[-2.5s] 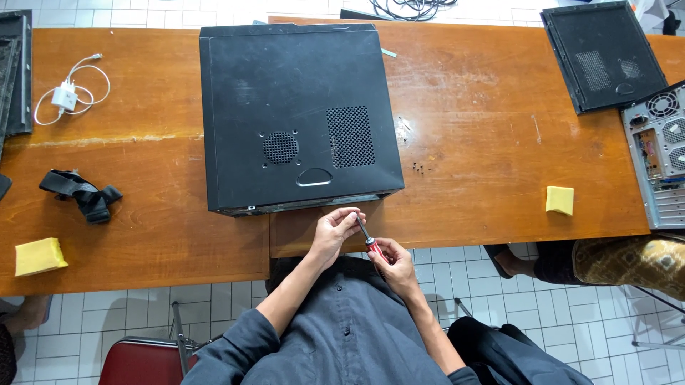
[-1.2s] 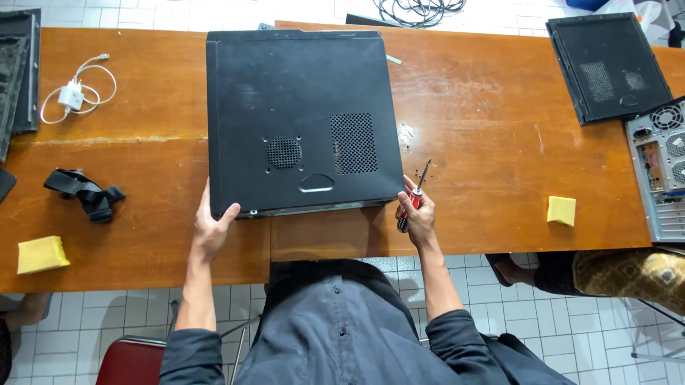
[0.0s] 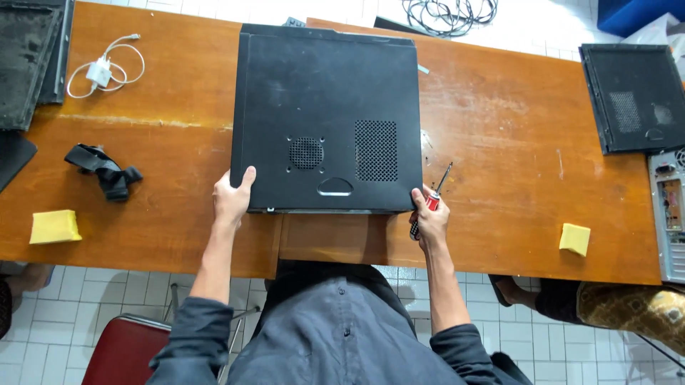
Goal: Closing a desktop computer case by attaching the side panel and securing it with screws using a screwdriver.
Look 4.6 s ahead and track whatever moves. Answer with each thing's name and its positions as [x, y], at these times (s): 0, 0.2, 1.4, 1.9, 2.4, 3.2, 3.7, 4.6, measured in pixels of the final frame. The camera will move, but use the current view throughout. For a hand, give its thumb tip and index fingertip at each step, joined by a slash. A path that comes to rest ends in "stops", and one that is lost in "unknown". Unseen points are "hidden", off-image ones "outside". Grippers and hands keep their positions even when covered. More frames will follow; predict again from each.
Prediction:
red-handled screwdriver: [432, 201] [432, 199] [430, 211] [425, 214] [421, 216] [421, 215] [425, 259] [406, 256]
small dark screw: [452, 163] [451, 159] [442, 175] [439, 179] [434, 179] [435, 182] [448, 226] [400, 215]
left hand: [253, 167]/[242, 166] [254, 170]/[244, 165] [252, 205]/[228, 173] [254, 212]/[228, 172] [247, 207]/[226, 171] [297, 184]/[287, 147] [391, 192]/[400, 169] [382, 215]/[405, 198]
right hand: [414, 190]/[420, 186] [415, 192]/[420, 185] [411, 206]/[420, 187] [407, 209]/[417, 189] [402, 211]/[413, 192] [403, 208]/[416, 192] [422, 261]/[424, 240] [399, 260]/[411, 248]

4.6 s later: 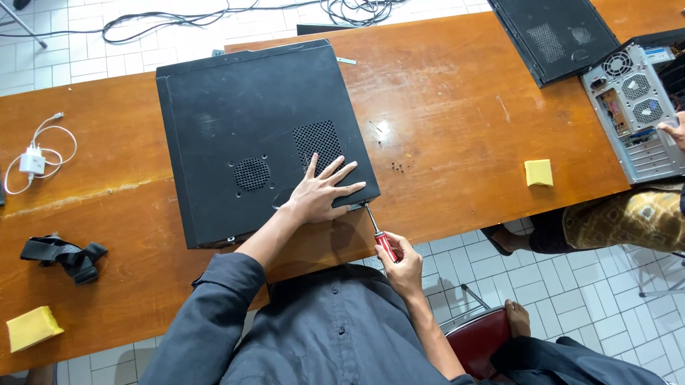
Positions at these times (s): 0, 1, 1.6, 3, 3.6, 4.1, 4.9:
right hand: [377, 247]/[385, 232] [383, 241]/[373, 240] [387, 236]/[376, 247] [372, 259]/[385, 253] [376, 263]/[381, 254] [365, 259]/[371, 254] [389, 254]/[387, 257]

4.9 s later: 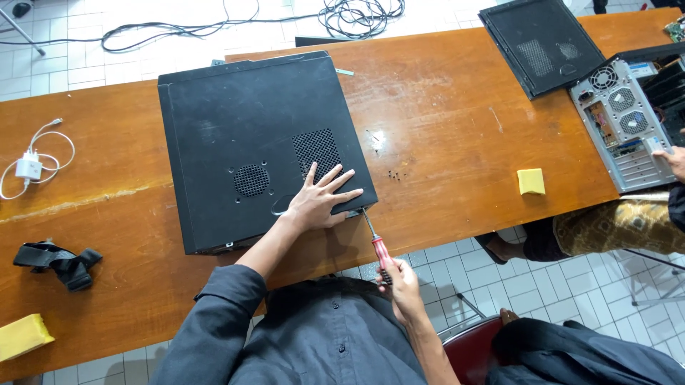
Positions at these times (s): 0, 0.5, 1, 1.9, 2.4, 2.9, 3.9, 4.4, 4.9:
right hand: [385, 260]/[383, 264] [378, 262]/[392, 261] [373, 261]/[378, 258] [369, 262]/[387, 258] [380, 251]/[373, 261] [384, 254]/[366, 259] [369, 264]/[369, 262] [384, 253]/[365, 259] [388, 253]/[367, 261]

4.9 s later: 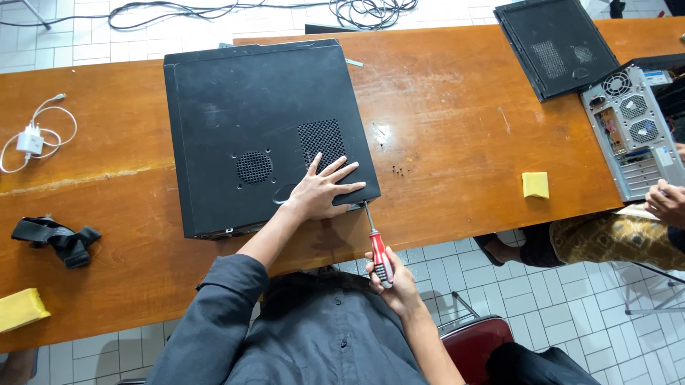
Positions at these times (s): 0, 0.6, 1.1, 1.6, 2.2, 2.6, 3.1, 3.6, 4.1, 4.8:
right hand: [389, 247]/[367, 254] [390, 245]/[374, 253] [389, 246]/[375, 252] [378, 253]/[377, 257] [376, 250]/[380, 253] [375, 244]/[379, 245] [373, 246]/[374, 248] [373, 245]/[379, 246] [381, 243]/[373, 251] [380, 247]/[375, 241]

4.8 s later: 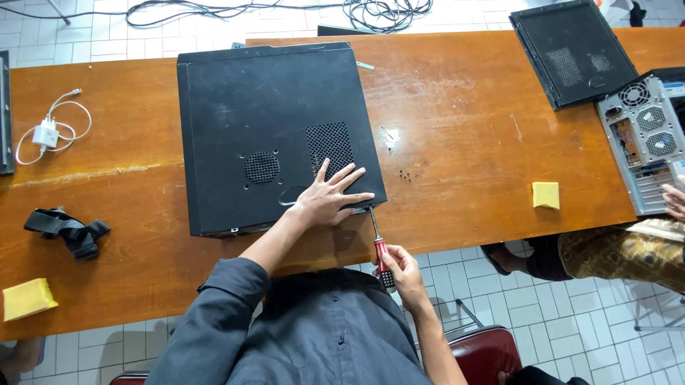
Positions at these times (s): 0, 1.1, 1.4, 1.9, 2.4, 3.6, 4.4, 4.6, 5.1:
red-handled screwdriver: [381, 248] [429, 200] [426, 180] [410, 163] [432, 171] [427, 180] [444, 194] [444, 195] [430, 186]
right hand: [383, 253]/[379, 247] [416, 195]/[420, 192] [417, 178]/[419, 175] [404, 161]/[406, 160] [419, 172]/[421, 169] [413, 176]/[417, 180] [435, 180]/[433, 182] [434, 182]/[432, 185] [417, 181]/[418, 183]

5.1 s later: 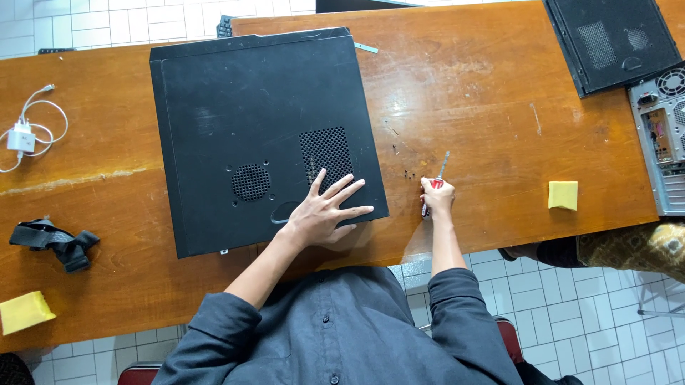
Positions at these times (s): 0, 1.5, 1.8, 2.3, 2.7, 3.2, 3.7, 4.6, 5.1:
red-handled screwdriver: [437, 184] [412, 162] [410, 245] [323, 274] [287, 280] [263, 284] [265, 288] [238, 291] [222, 300]
small dark screw: hidden hidden hidden [307, 271] [273, 281] [240, 271] [234, 266] [222, 249] [218, 251]
left hand: [355, 226]/[373, 211] [356, 227]/[374, 208] [353, 243]/[350, 235] [309, 270]/[312, 268] [274, 278]/[278, 275] [235, 266]/[241, 265] [231, 262]/[235, 259] [222, 250]/[229, 248] [224, 248]/[228, 250]
right hand: [422, 179]/[424, 181] [399, 160]/[403, 159] [390, 238]/[389, 239] [301, 278]/[302, 275] [270, 290]/[269, 281] [260, 295]/[252, 277] [255, 297]/[259, 275] [223, 292]/[238, 284] [205, 297]/[220, 291]

